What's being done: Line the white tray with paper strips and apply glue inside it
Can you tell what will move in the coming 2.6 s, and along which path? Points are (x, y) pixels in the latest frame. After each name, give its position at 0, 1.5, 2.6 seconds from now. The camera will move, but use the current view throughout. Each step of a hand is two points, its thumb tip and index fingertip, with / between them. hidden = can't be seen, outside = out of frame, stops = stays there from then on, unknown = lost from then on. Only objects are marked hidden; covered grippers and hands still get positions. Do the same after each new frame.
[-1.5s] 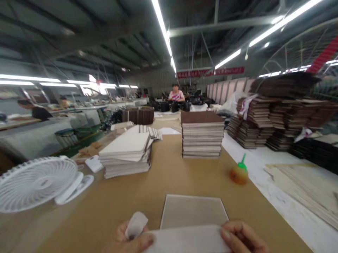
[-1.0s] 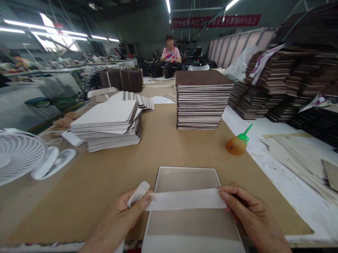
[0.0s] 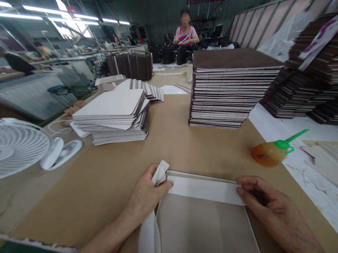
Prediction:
white paper strip: (204, 189) (199, 184) (200, 183)
long white paper strips: (149, 221) hidden (166, 187)
right hand: (238, 189)/(239, 183) (236, 184)/(234, 181) (239, 191)/(226, 191)

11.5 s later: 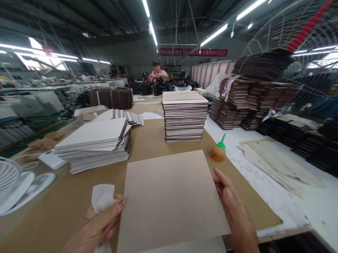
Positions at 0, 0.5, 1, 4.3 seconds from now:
long white paper strips: (103, 204) (110, 204) (119, 221) hidden
beige paper sheet: (170, 197) (170, 201) (181, 174) hidden
left hand: (125, 201)/(119, 196) (131, 203)/(127, 202) (143, 171)/(142, 166) unknown
right hand: (226, 186)/(216, 170) (211, 190)/(207, 175) (209, 164)/(209, 156) unknown

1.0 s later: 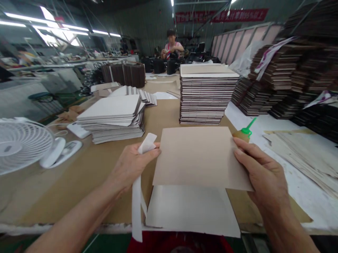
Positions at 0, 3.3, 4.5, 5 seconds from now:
long white paper strips: (137, 190) hidden hidden (155, 175)
beige paper sheet: (200, 156) hidden (187, 174) (188, 181)

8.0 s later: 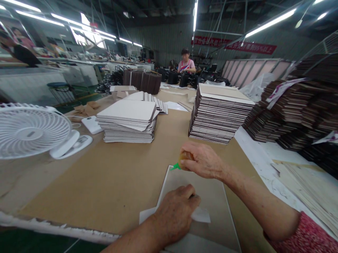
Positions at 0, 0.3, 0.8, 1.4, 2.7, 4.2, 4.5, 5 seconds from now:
glue bottle with green nozzle: (185, 159) (188, 158) (186, 157) (189, 157) (191, 157) (239, 170) (214, 163) (190, 157)
right hand: (184, 161)/(187, 159) (187, 161)/(190, 158) (185, 160)/(186, 157) (191, 157)/(192, 156) (193, 157)/(192, 156) (238, 169)/(237, 169) (213, 163)/(212, 160) (190, 158)/(189, 156)

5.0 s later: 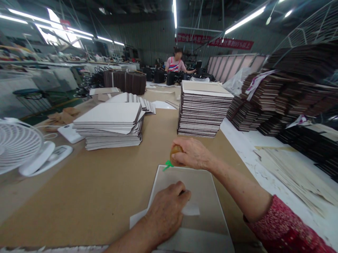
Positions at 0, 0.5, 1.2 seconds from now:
glue bottle with green nozzle: (177, 154) (210, 158) (235, 163)
right hand: (176, 155)/(175, 153) (209, 158)/(208, 157) (233, 162)/(231, 162)

